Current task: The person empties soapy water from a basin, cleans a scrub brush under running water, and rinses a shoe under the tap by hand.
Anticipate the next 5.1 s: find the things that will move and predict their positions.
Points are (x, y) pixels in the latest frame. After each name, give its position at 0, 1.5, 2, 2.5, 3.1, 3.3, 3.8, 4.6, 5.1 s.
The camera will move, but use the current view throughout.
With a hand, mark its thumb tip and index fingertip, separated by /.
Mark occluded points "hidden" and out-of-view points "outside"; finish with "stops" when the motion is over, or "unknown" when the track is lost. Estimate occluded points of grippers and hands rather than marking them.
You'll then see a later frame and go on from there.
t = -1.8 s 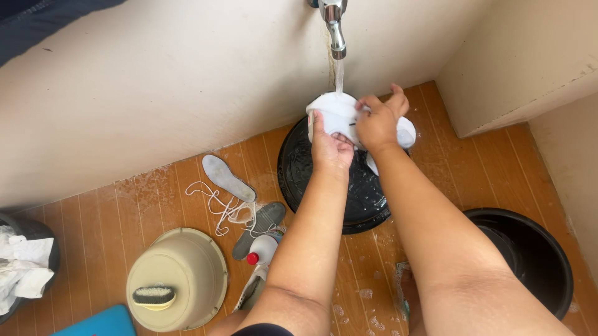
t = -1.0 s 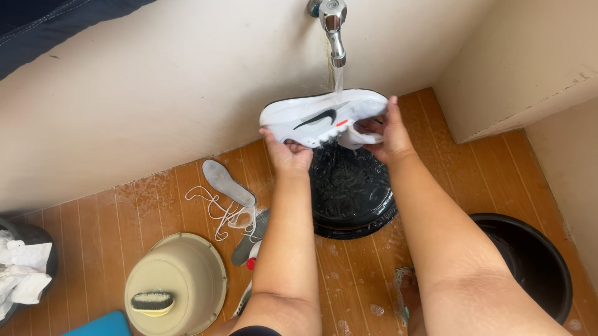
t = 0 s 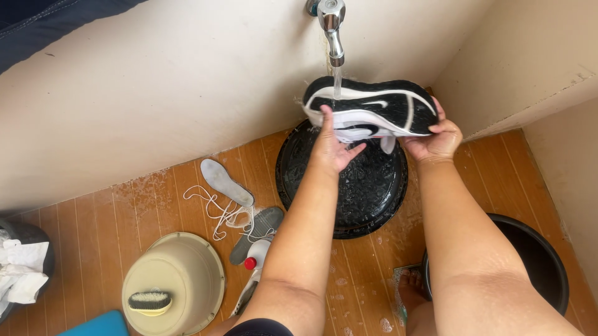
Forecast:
white sneaker with black sole: (370, 112) (353, 129) (350, 147) (367, 147) (382, 143) (381, 144) (380, 144) (366, 137) (367, 139)
left hand: (322, 107)/(341, 119) (333, 109)/(292, 101) (317, 122)/(305, 119) (318, 127)/(317, 128) (330, 116)/(334, 119) (341, 115)/(332, 108) (328, 122)/(341, 105) (337, 127)/(331, 131) (336, 131)/(314, 113)
right hand: (437, 125)/(429, 94) (401, 127)/(386, 151) (385, 123)/(386, 137) (416, 121)/(412, 103) (365, 124)/(364, 102) (360, 111)/(363, 110) (355, 111)/(363, 114) (349, 107)/(356, 111) (351, 105)/(358, 111)

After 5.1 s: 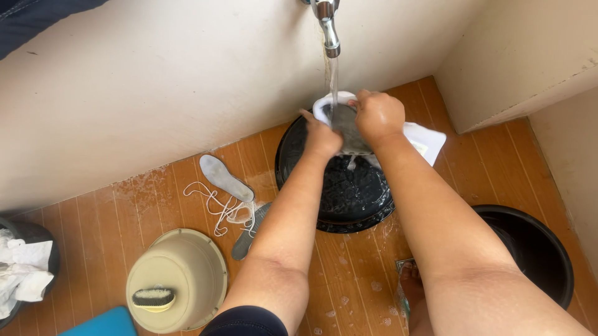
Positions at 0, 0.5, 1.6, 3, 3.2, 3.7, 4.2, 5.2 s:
white sneaker with black sole: (369, 134) (390, 147) (352, 117) (335, 143) (336, 159) (323, 163) (319, 173) (330, 181)
left hand: (337, 126)/(315, 108) (340, 141)/(337, 140) (347, 133)/(352, 127) (325, 175)/(314, 157) (301, 177)/(308, 158) (334, 204)/(289, 173) (312, 217)/(281, 178) (298, 220)/(284, 166)
right hand: (352, 100)/(360, 105) (370, 122)/(369, 123) (364, 104)/(365, 98) (344, 123)/(324, 123) (348, 133)/(335, 132) (349, 121)/(334, 119) (363, 149)/(350, 152) (330, 205)/(317, 186)

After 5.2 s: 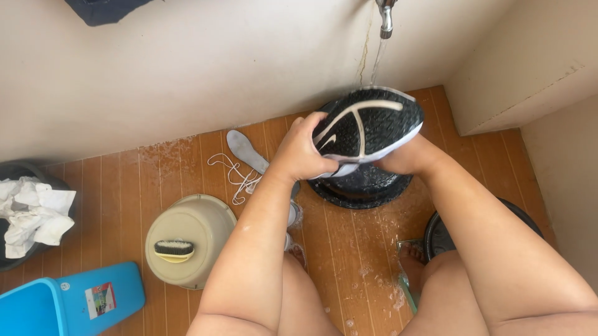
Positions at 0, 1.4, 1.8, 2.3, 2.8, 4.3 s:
white sneaker with black sole: (366, 133) (361, 95) (338, 89) (336, 101) (347, 98) (325, 120)
left hand: (335, 163)/(327, 118) (368, 135)/(332, 105) (358, 118)/(306, 106) (363, 120)/(312, 118) (366, 121)/(318, 116) (322, 143)/(305, 107)
right hand: (362, 155)/(353, 138) (370, 97)/(356, 110) (378, 98)/(352, 112) (360, 125)/(349, 133) (360, 124)/(351, 129) (389, 85)/(376, 88)

